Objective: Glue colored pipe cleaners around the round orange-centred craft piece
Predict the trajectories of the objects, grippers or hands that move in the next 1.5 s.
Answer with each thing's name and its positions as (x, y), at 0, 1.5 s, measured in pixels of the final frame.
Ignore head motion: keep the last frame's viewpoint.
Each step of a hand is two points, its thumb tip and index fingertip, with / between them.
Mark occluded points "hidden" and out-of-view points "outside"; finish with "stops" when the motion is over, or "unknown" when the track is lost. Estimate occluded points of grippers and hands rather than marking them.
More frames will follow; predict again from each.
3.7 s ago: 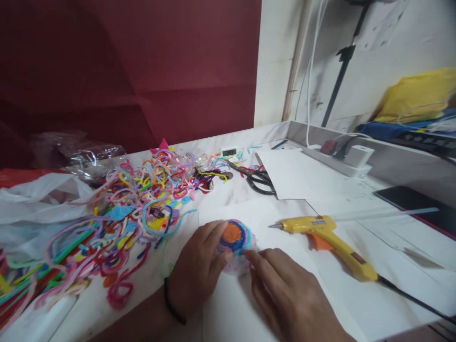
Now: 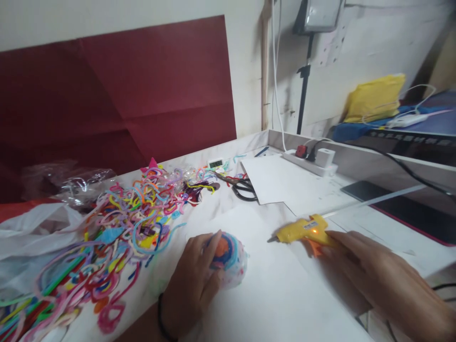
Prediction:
left hand: (220, 270)/(225, 236) (228, 277)/(241, 244)
right hand: (328, 244)/(325, 246) (238, 262)/(237, 262)

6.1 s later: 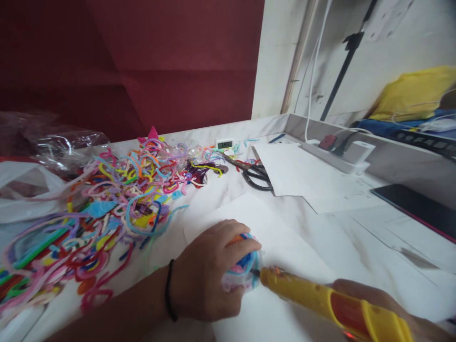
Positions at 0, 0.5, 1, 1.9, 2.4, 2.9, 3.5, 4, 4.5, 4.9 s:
left hand: (233, 284)/(263, 250) (233, 286)/(262, 249) (244, 301)/(261, 250) (243, 295)/(261, 251) (247, 296)/(262, 253) (239, 285)/(263, 252) (243, 280)/(262, 253) stops

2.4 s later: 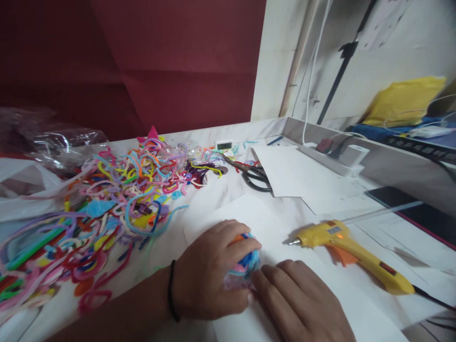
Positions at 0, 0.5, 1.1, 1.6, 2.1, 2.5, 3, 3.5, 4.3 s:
round orange-centred pipe cleaner craft: (244, 261) (245, 258) (245, 260) (246, 259) (248, 258) (252, 261) (257, 259) (255, 252) (256, 252)
left hand: (249, 295)/(264, 252) (241, 285)/(264, 251) (246, 279)/(264, 252) (247, 280)/(264, 254) (246, 278)/(266, 242) (248, 278)/(266, 241) (245, 273)/(263, 235) (246, 267)/(260, 230) (237, 272)/(253, 229)
right hand: (270, 286)/(254, 279) (266, 299)/(252, 278) (270, 270)/(256, 263) (265, 264)/(253, 265) (266, 267)/(253, 265) (283, 285)/(264, 264) (301, 302)/(273, 268) (263, 281)/(252, 254) (281, 271)/(267, 264)

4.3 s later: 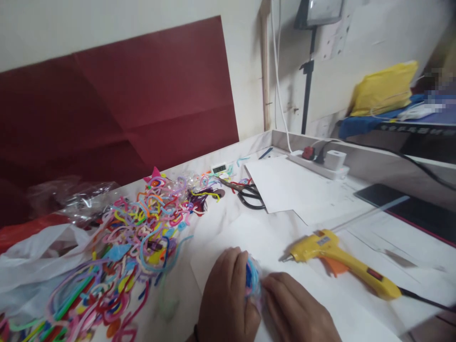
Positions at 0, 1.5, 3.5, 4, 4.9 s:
right hand: (271, 293)/(260, 288) (264, 282)/(267, 292) unknown

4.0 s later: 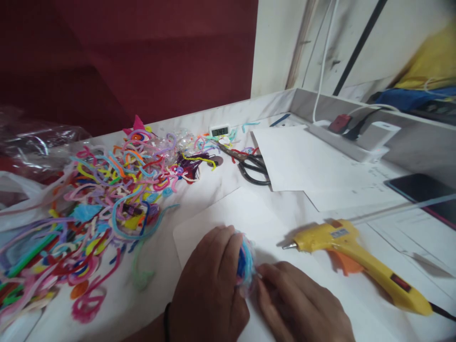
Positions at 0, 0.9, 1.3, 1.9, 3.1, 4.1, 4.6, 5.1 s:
round orange-centred pipe cleaner craft: (245, 262) (245, 263) (244, 260) (237, 260) (222, 280) (225, 258) (233, 252) (232, 262)
left hand: (230, 278)/(243, 237) (229, 285)/(243, 237) (230, 281)/(241, 234) (227, 277)/(235, 229) (219, 260)/(206, 228) (207, 247)/(211, 230) (219, 247)/(225, 221) (237, 270)/(237, 239)

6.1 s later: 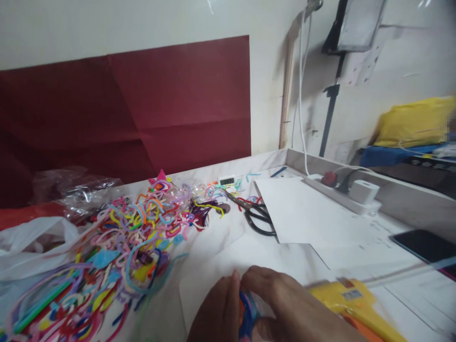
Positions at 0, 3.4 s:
round orange-centred pipe cleaner craft: (247, 314) (254, 341)
yellow hot glue gun: (356, 306) outside
left hand: (230, 304)/(236, 274) outside/(265, 309)
right hand: (257, 331)/(238, 311) outside

